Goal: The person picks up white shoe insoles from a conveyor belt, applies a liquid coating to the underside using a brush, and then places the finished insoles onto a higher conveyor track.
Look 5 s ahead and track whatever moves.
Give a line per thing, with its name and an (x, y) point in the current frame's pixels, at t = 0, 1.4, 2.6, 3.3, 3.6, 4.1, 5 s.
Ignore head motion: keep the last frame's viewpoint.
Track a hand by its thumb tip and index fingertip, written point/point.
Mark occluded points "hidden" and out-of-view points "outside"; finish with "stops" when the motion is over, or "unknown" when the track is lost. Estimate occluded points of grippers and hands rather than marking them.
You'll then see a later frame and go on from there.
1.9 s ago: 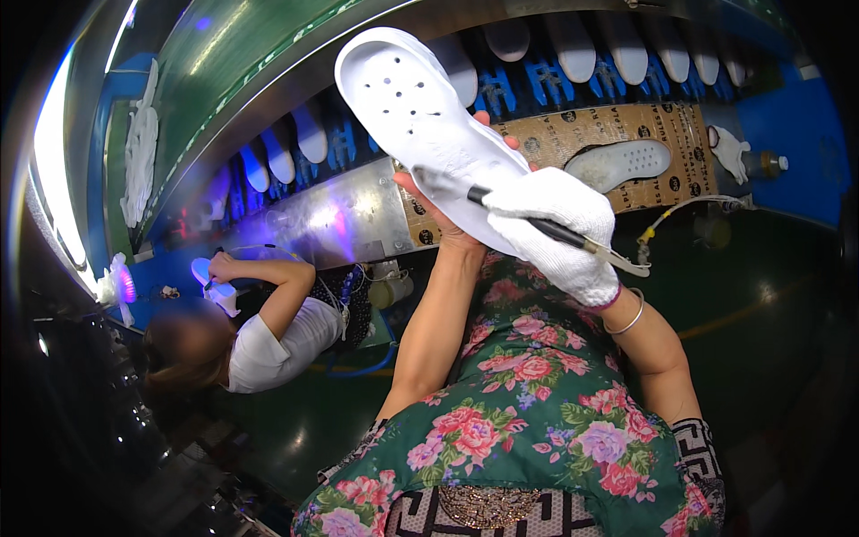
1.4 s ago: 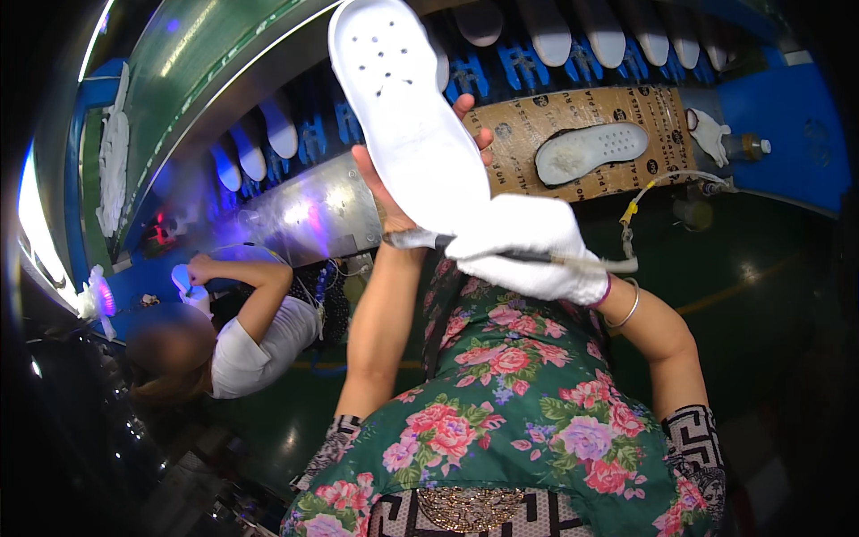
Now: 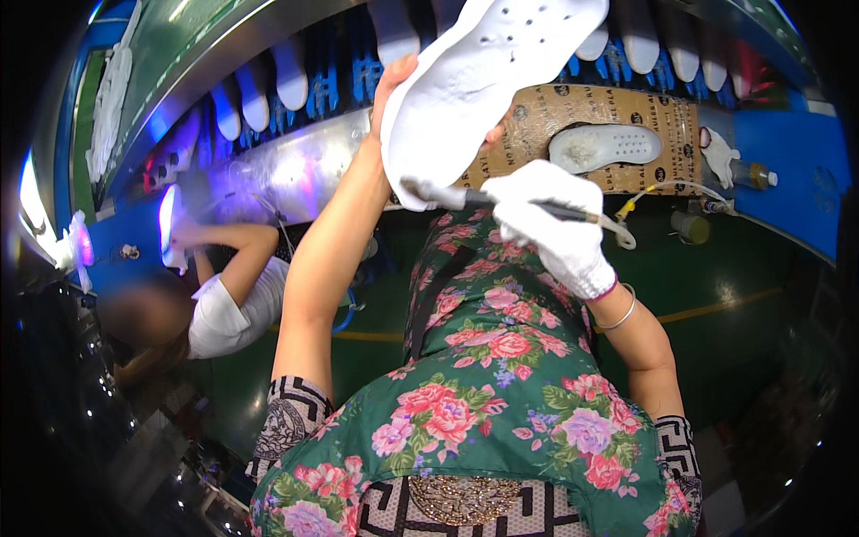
black-handled glue brush with feed tube: (507, 203) (578, 169) (525, 150) (537, 164) (533, 154) (493, 176) (474, 207)
stacked pair of white insoles: hidden hidden (166, 96) (459, 142) (465, 155) (486, 165) (411, 140)
left hand: (399, 56)/(510, 73) outside (169, 132)/(148, 132) (454, 196)/(474, 141) (378, 147)/(483, 108) (418, 151)/(510, 128) (337, 155)/(447, 109)
right hand: (495, 217)/(490, 200) (590, 166)/(582, 155) (530, 143)/(525, 132) (543, 176)/(540, 152) (525, 166)/(526, 137) (495, 184)/(484, 164) (473, 222)/(454, 205)

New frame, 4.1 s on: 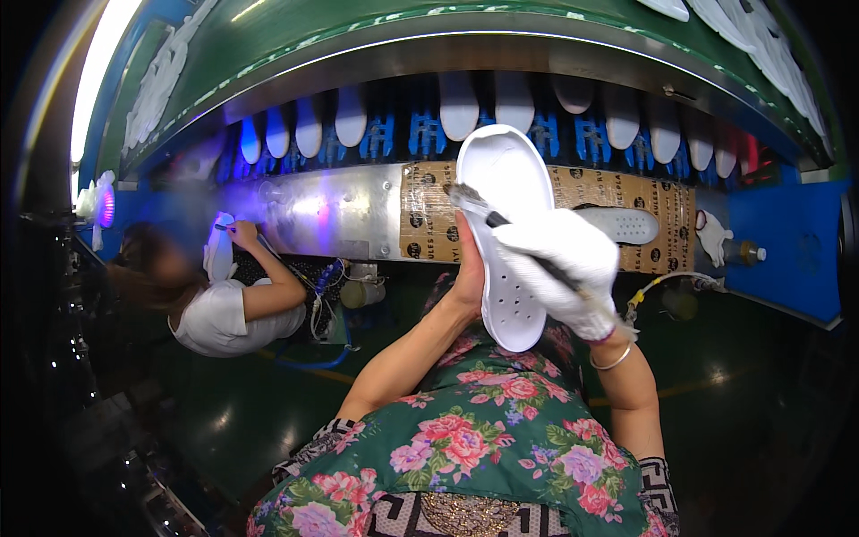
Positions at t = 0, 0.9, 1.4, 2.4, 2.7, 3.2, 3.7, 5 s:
black-handled glue brush with feed tube: (518, 239) (497, 264) (492, 282) (499, 291) (484, 308) (504, 280) (552, 230) (515, 224)
stacked pair of white insoles: (507, 231) (447, 199) (420, 182) (465, 166) (497, 184) (504, 186) (498, 216) (490, 211)
left hand: (453, 210)/(531, 202) (382, 199)/(481, 178) (351, 199)/(466, 173) (398, 136)/(503, 151) (451, 130)/(517, 167) (496, 134)/(524, 167) (493, 214)/(514, 217) (454, 221)/(514, 201)
right hand: (518, 246)/(514, 228) (494, 276)/(482, 259) (485, 293)/(479, 276) (482, 300)/(477, 287) (473, 314)/(462, 300) (497, 281)/(493, 269) (547, 234)/(547, 222) (510, 241)/(508, 208)

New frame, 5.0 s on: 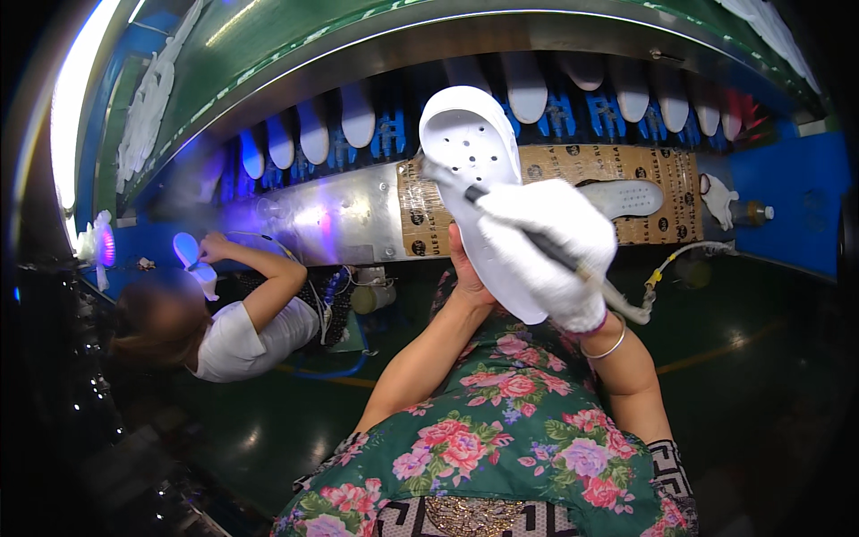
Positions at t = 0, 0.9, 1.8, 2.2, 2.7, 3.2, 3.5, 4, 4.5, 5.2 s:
black-handled glue brush with feed tube: (503, 215) (497, 251) (521, 278) (522, 272) (517, 272) (542, 237) (580, 198) (624, 231) (582, 216) (533, 187)
stacked pair of white insoles: (483, 201) (465, 164) (474, 149) (525, 149) (545, 155) (507, 152) (501, 188) outside hidden hidden
left hand: (447, 217)/(508, 188) (401, 184)/(508, 145) (407, 146)/(518, 144) (432, 124)/(551, 155) (457, 119)/(559, 154) (440, 125)/(520, 142) (446, 169)/(519, 182) outside (367, 36)/(394, 20) (175, 126)/(167, 128)
right hand: (501, 233)/(494, 200) (493, 256)/(487, 239) (510, 283)/(505, 268) (513, 285)/(506, 270) (507, 291)/(497, 277) (533, 246)/(528, 228) (571, 191)/(567, 173) (621, 231)/(621, 219) (588, 214)/(584, 203) (540, 180)/(536, 171)

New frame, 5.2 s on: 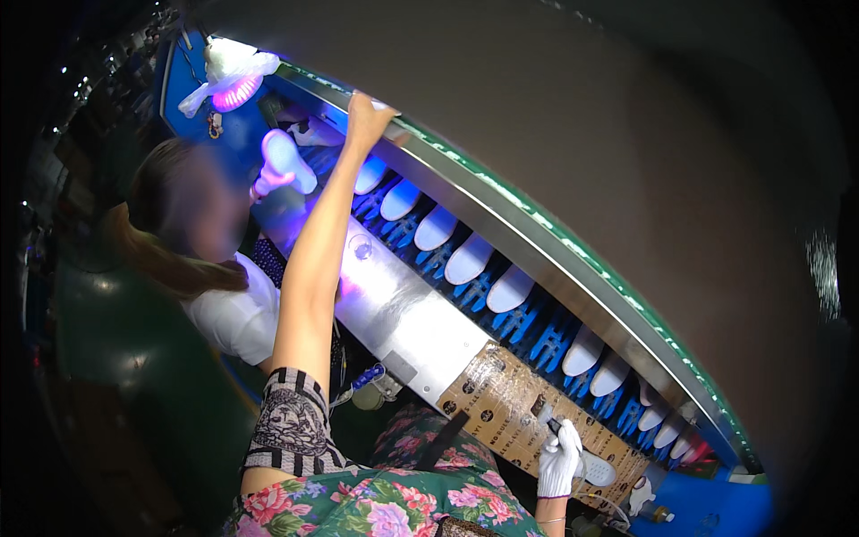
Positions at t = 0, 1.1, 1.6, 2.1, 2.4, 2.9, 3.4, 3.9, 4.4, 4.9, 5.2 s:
black-handled glue brush with feed tube: (558, 430) (592, 471) (605, 464) (588, 462) (575, 468) (537, 479) (549, 480) (525, 492) (522, 492) (525, 479) (529, 476)
stacked pair of white insoles: (381, 106) (540, 429) (546, 451) (542, 447) (521, 425) (530, 414) (530, 401) (528, 390) (551, 405) (553, 420) (548, 412)
left hand: (400, 102)/(391, 90) (526, 467)/(548, 433) (529, 420)/(567, 433) (512, 418)/(572, 441) (501, 401)/(543, 402) (496, 392)/(556, 429) (489, 386)/(553, 421) (496, 357)/(562, 387) (533, 366)/(569, 411) (574, 401)/(559, 405) (582, 398)/(555, 399)
right hand: (566, 430)/(567, 422) (592, 475)/(593, 464) (596, 464)/(612, 456) (577, 465)/(590, 456) (566, 469)/(576, 461) (528, 482)/(537, 473) (538, 483)/(548, 475) (514, 493)/(522, 487) (511, 495)/(516, 489) (513, 481)/(519, 475) (517, 477)/(520, 472)

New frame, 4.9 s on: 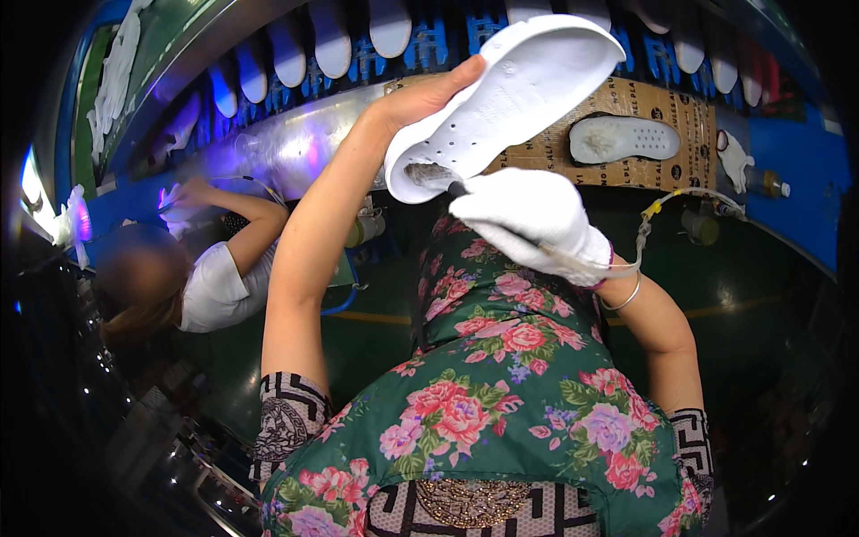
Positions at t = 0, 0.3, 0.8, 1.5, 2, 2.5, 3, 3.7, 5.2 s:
black-handled glue brush with feed tube: (486, 208) (491, 199) (564, 113) (571, 167) (565, 113) (535, 150) (534, 161) (545, 169) (518, 201)
stacked pair of white insoles: (499, 102) (490, 99) (476, 117) (486, 135) (511, 134) (508, 121) (466, 89) (456, 71) (559, 72)
left hand: (478, 57)/(503, 81) (496, 47)/(498, 79) (464, 100)/(501, 95) (408, 154)/(482, 109) (459, 140)/(530, 113) (450, 135)/(536, 107) (396, 105)/(510, 69) (387, 87)/(510, 51) (466, 8)/(588, 67)
right hand: (476, 221)/(461, 209) (476, 211)/(465, 202) (544, 115)/(541, 95) (554, 177)/(558, 150) (549, 156)/(546, 91) (520, 181)/(531, 133) (524, 168)/(525, 143) (530, 184)/(532, 157) (506, 219)/(501, 201)

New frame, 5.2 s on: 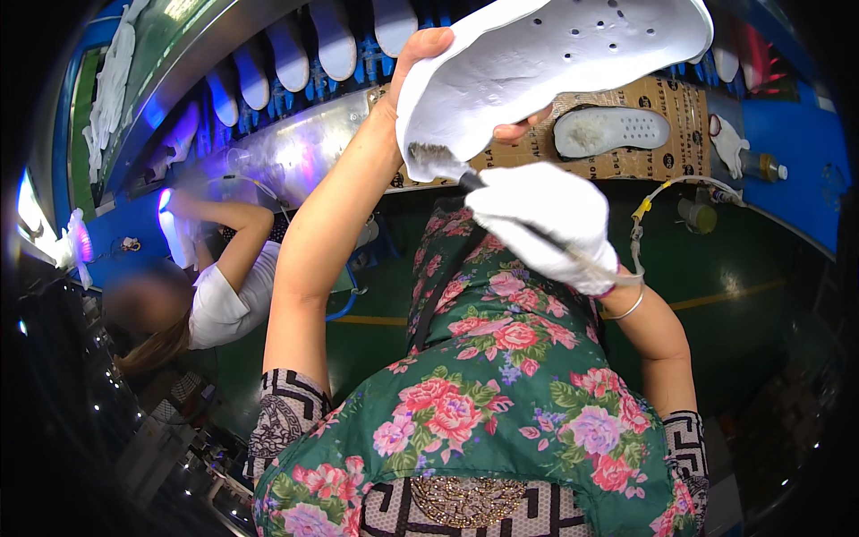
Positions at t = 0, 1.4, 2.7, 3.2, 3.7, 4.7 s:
black-handled glue brush with feed tube: (499, 201) (651, 147) (518, 117) (546, 130) (533, 131) (495, 150)
stacked pair of white insoles: (530, 70) (471, 85) hidden hidden hidden hidden
stacked pair of white insoles: hidden hidden (136, 76) (294, 117) (475, 140) (443, 145)
left hand: (430, 15)/(562, 61) (337, 135)/(516, 82) (144, 76)/(133, 88) (274, 148)/(300, 100) (390, 133)/(500, 102) (369, 145)/(456, 101)
right hand: (488, 220)/(481, 203) (656, 150)/(650, 129) (524, 107)/(519, 99) (554, 127)/(542, 110) (525, 149)/(528, 118) (489, 165)/(475, 142)

